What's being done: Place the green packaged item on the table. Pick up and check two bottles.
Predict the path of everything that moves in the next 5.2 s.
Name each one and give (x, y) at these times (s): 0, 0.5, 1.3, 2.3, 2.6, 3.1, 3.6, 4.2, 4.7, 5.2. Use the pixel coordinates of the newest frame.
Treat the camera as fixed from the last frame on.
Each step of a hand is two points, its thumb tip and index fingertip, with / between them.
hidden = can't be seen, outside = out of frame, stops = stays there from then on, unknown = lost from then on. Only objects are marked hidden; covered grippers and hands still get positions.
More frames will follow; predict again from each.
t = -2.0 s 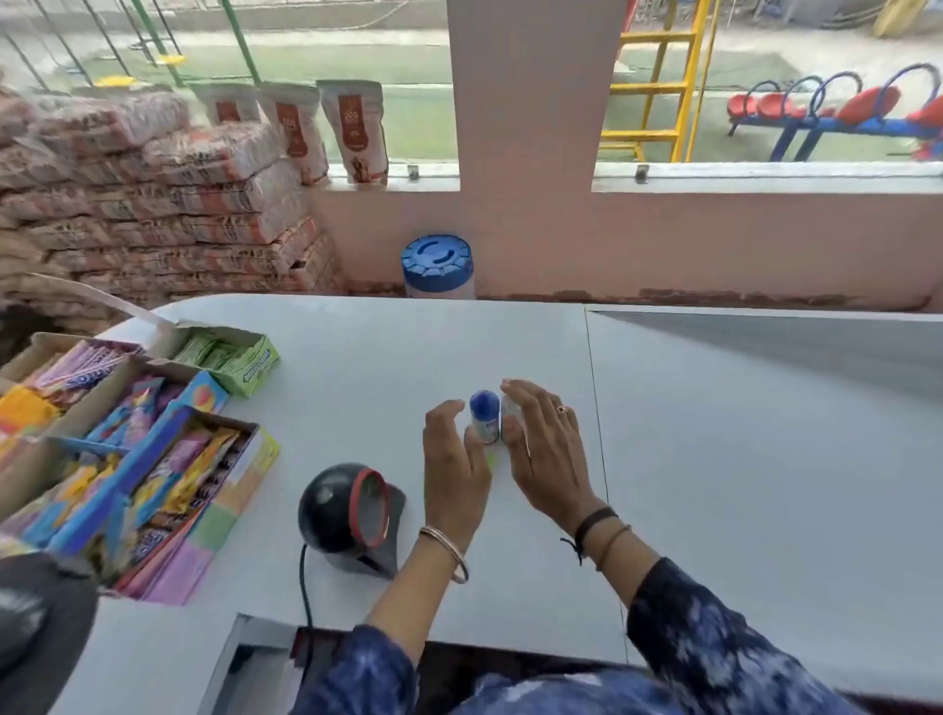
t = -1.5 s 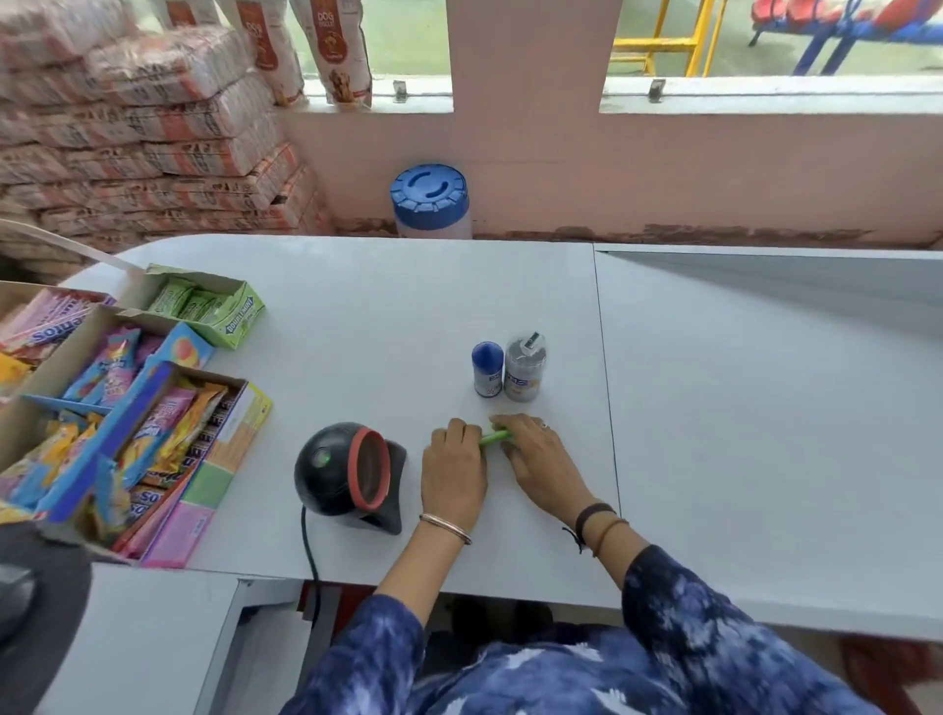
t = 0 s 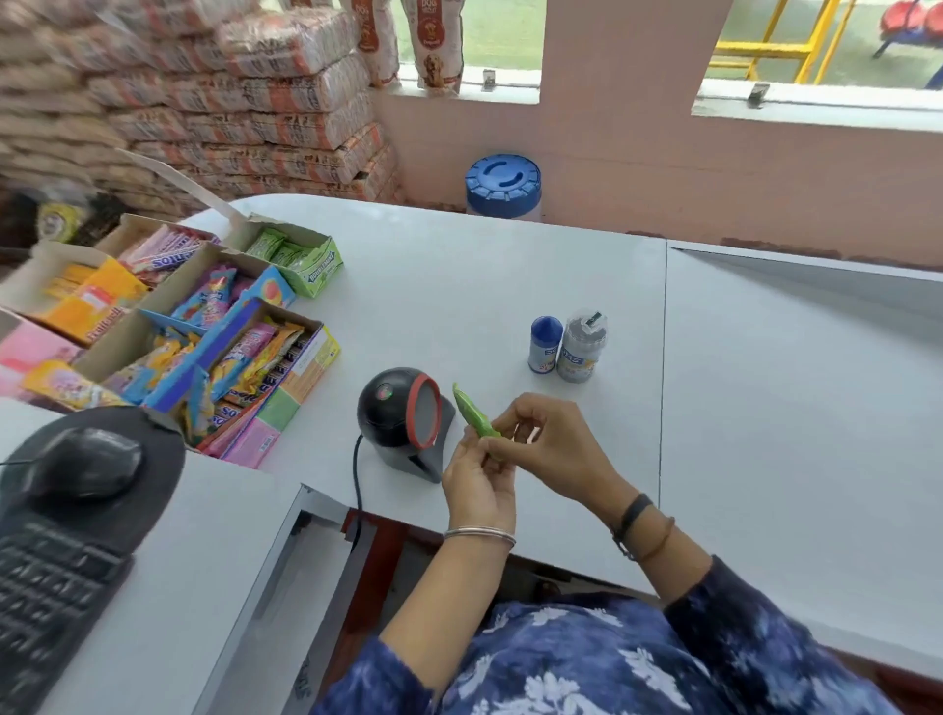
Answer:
green candy packet: (474, 414) (613, 412) (598, 343) stops
clear bottle with blue and white label: (582, 348) (582, 348) (620, 364) (486, 377) (471, 380) (626, 356) (625, 348) stops
small bottle with pointed blue cap: (544, 345) (544, 345) (544, 345) (544, 345) (544, 345) (541, 347) (560, 378) (550, 375) (466, 383) (629, 388)
left hand: (487, 430)/(493, 414) (551, 384)/(539, 357) (593, 302)/(584, 324) (481, 407)/(484, 397) (469, 420)/(471, 396) (544, 373)/(534, 355) (583, 407)/(544, 398) (558, 413)/(528, 394) (470, 411)/(467, 390) (629, 401)/(622, 380)
right hand: (483, 445)/(493, 437) (630, 427)/(647, 421) (601, 371)/(607, 343) (474, 381)/(483, 349) (458, 390)/(476, 350) (603, 369)/(635, 333) (559, 363)/(563, 356) (562, 361)/(569, 344) (463, 382)/(479, 343) (617, 397)/(640, 366)

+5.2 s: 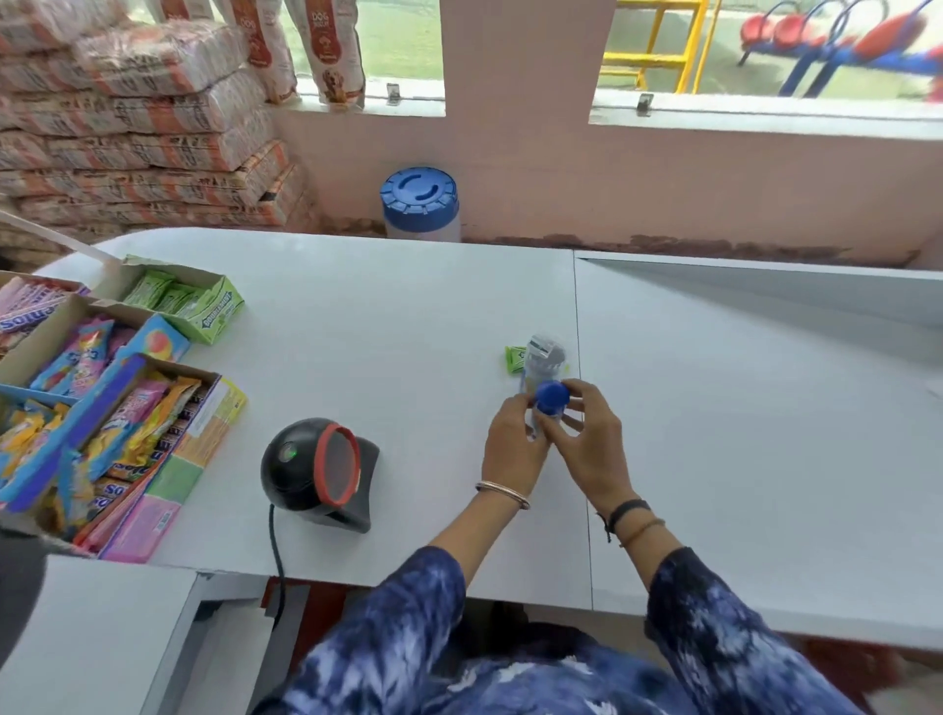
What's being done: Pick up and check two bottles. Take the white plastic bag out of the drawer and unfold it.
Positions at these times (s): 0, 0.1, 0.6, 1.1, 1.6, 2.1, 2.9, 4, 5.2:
white plastic bag: hidden hidden hidden outside outside outside (455, 276) (435, 262) (519, 250)
left hand: (551, 419)/(542, 398) (550, 416)/(541, 396) (426, 545)/(423, 517) outside outside (374, 650)/(375, 620) (460, 276)/(467, 267) (456, 216)/(453, 230) (547, 212)/(539, 242)
right hand: (539, 418)/(556, 384) (541, 415)/(558, 383) (470, 545)/(477, 518) outside outside outside/(448, 662) (487, 252)/(501, 259) (455, 230)/(457, 240) (544, 161)/(537, 153)

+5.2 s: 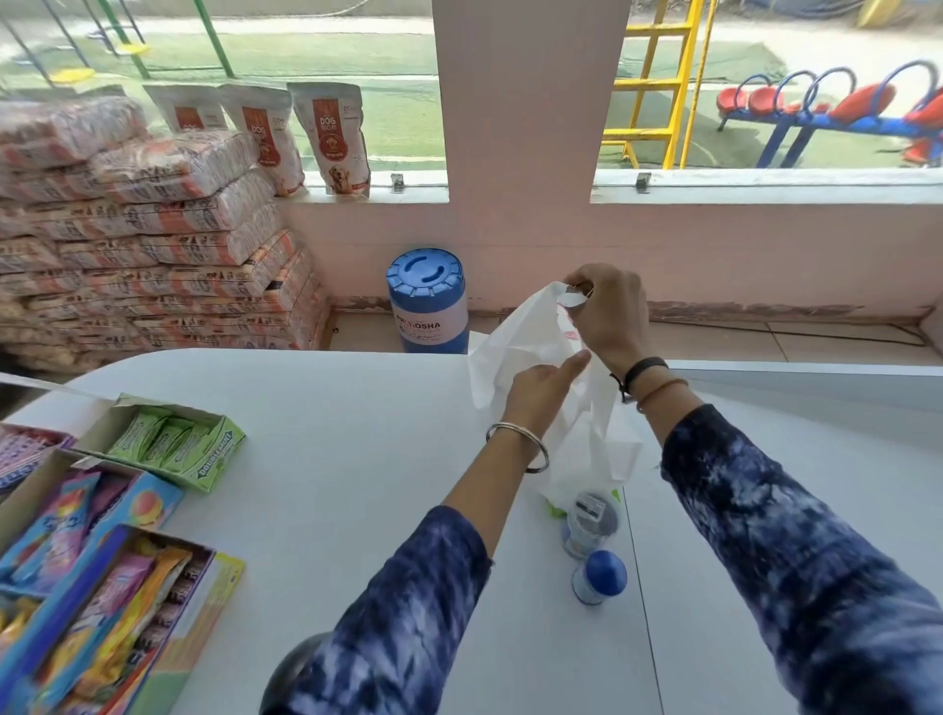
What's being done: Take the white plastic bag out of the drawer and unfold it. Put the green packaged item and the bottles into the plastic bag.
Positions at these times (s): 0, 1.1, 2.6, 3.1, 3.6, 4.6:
green candy packet: (557, 507) (575, 491) (530, 410) stops
clear bottle with blue and white label: (588, 525) (588, 525) (554, 417) stops
small bottle with pointed blue cap: (598, 578) (598, 578) (598, 578) (595, 581) (559, 436) (507, 418)
white plastic bag: (553, 391) (546, 388) (518, 400) (533, 409) (522, 401) (523, 410)
left hand: (585, 356)/(576, 385) (520, 402)/(517, 404) (495, 448)/(512, 411) (505, 444)/(513, 409) (504, 445)/(509, 412) (494, 406)/(480, 407)
right hand: (575, 295)/(566, 286) (594, 500)/(590, 477) (549, 416)/(568, 393) (578, 575)/(617, 532) (549, 450)/(571, 427) (594, 398)/(634, 419)

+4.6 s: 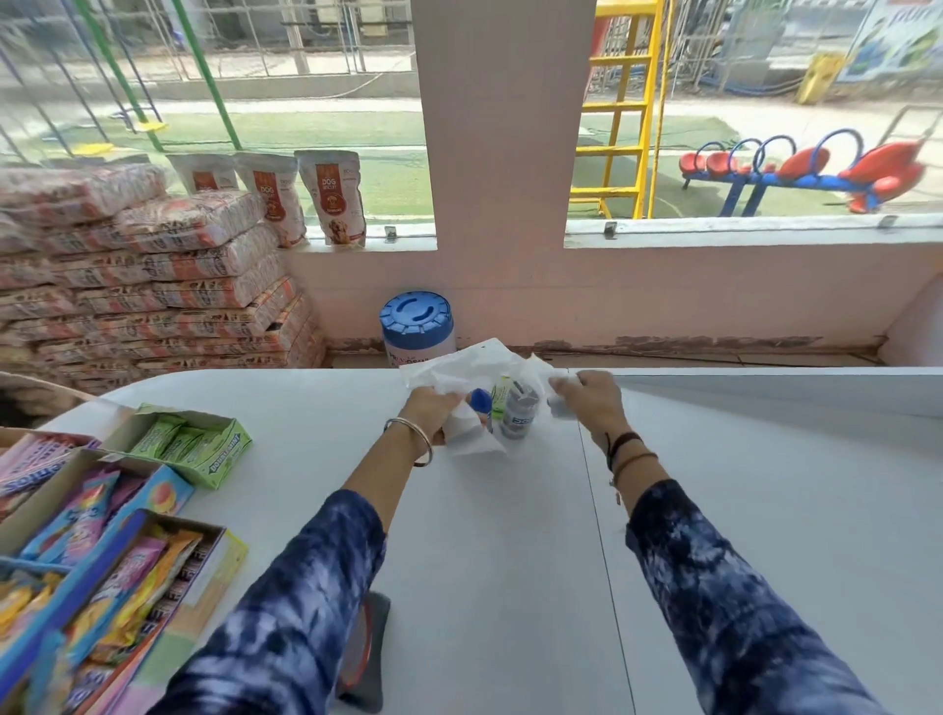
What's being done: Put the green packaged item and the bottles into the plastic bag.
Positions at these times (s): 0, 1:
white plastic bag: (494, 395) (511, 426)
left hand: (470, 392)/(459, 399) (495, 459)/(493, 448)
right hand: (552, 383)/(583, 395) (539, 452)/(541, 444)

